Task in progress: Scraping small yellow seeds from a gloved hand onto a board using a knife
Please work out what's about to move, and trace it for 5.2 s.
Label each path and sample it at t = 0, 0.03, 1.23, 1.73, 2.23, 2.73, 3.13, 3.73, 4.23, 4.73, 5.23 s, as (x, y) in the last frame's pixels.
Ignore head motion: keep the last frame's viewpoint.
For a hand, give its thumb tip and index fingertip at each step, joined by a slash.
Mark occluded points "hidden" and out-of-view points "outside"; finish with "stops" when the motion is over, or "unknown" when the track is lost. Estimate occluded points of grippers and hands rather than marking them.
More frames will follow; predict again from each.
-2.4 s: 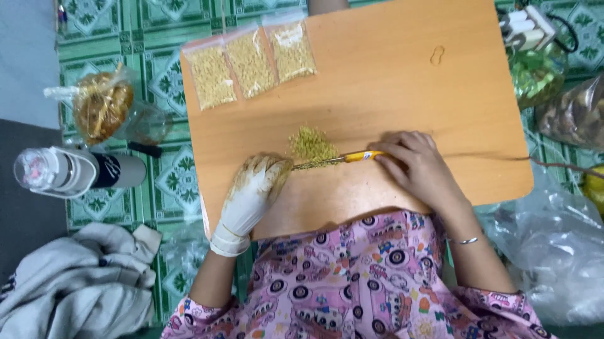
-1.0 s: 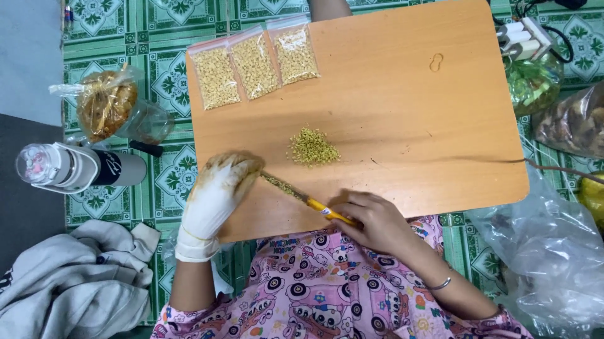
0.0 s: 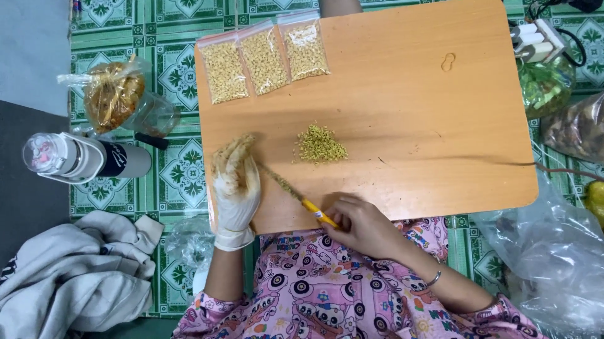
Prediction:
yellow-handled knife: (301, 198) (302, 196) (321, 186) (305, 173) (313, 171) (338, 157) (361, 149) (354, 146) (358, 130) (358, 146) (356, 151)
left hand: (250, 156)/(252, 142) (251, 156)/(253, 143) (249, 157)/(258, 140) (255, 159)/(264, 143) (257, 160)/(265, 142) (258, 161)/(267, 144) (259, 161)/(269, 145) (259, 163)/(270, 146) (271, 166)/(280, 146) (355, 183)/(357, 147) (354, 178)/(357, 143)
right hand: (325, 227)/(326, 217) (325, 226)/(328, 216) (337, 221)/(345, 211) (316, 209)/(327, 204) (313, 203)/(332, 212) (344, 194)/(357, 195) (376, 183)/(386, 177) (384, 167)/(383, 158) (393, 140)/(388, 129) (393, 156)/(383, 148) (392, 162)/(380, 153)

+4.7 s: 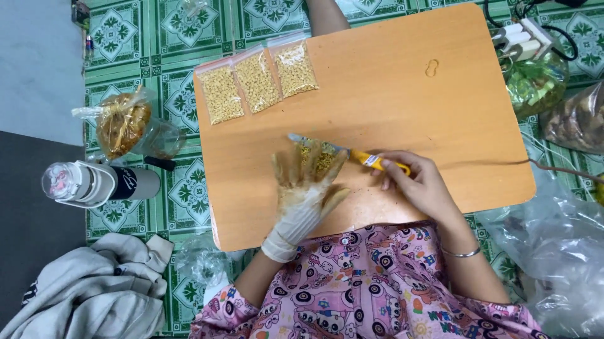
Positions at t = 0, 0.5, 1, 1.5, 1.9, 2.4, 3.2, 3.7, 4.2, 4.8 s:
yellow-handled knife: (350, 153) (349, 158) (357, 159) (371, 161) (382, 164) (386, 156) (349, 162) (351, 163) (362, 162) (373, 165)
left hand: (350, 189)/(348, 154) (349, 185)/(348, 151) (346, 182)/(346, 149) (345, 181)/(341, 145) (343, 179)/(325, 140) (336, 176)/(301, 138) (352, 185)/(353, 153) (349, 190)/(348, 153) (347, 183)/(344, 151) (344, 179)/(334, 146)
right hand: (384, 161)/(375, 154) (384, 166)/(372, 159) (394, 167)/(382, 161) (411, 168)/(397, 161) (420, 173)/(408, 170) (423, 171)/(413, 158) (379, 183)/(371, 170) (385, 185)/(375, 172) (393, 182)/(386, 169) (410, 190)/(401, 169)

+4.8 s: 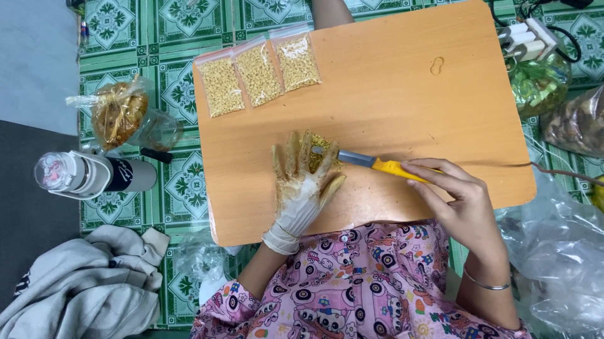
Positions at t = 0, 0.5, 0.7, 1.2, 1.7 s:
yellow-handled knife: (376, 163) (389, 162) (389, 161) (381, 158) (390, 159)
left hand: (346, 177)/(337, 143) (341, 173)/(335, 159) (341, 173)/(330, 159) (347, 179)/(347, 149) (343, 175)/(339, 144)
right hand: (414, 189)/(405, 168) (429, 188)/(422, 166) (430, 187)/(422, 166) (422, 184)/(413, 163) (432, 186)/(423, 164)

